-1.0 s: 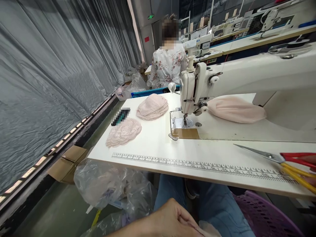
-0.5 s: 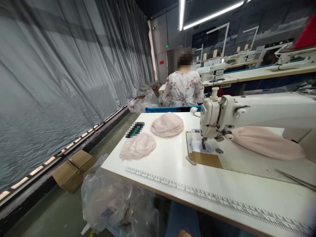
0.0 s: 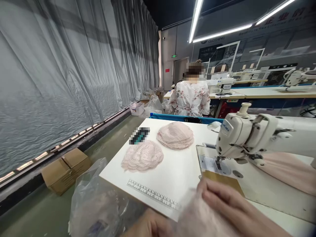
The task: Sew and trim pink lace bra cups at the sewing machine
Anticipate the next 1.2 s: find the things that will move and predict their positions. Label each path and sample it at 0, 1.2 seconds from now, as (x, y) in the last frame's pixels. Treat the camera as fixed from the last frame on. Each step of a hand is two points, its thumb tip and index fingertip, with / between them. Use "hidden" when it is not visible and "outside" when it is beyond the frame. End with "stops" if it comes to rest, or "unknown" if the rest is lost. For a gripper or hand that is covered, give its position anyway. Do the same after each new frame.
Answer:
sewn pink lace bra cup: (200, 219) (176, 131)
left hand: outside/(171, 235) (159, 154)/(160, 151)
right hand: (199, 192)/(203, 210) (168, 144)/(167, 148)

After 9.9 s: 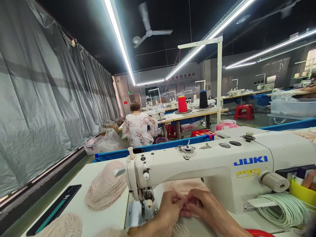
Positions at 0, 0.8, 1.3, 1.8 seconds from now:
plain pink fabric lining piece: (185, 194) (186, 195) (192, 197) outside
left hand: (192, 197)/(186, 201) (192, 196)/(186, 202) (188, 197)/(184, 201) outside/(216, 221)
right hand: (190, 204)/(192, 209) (190, 202)/(193, 208) (202, 188)/(198, 193) outside

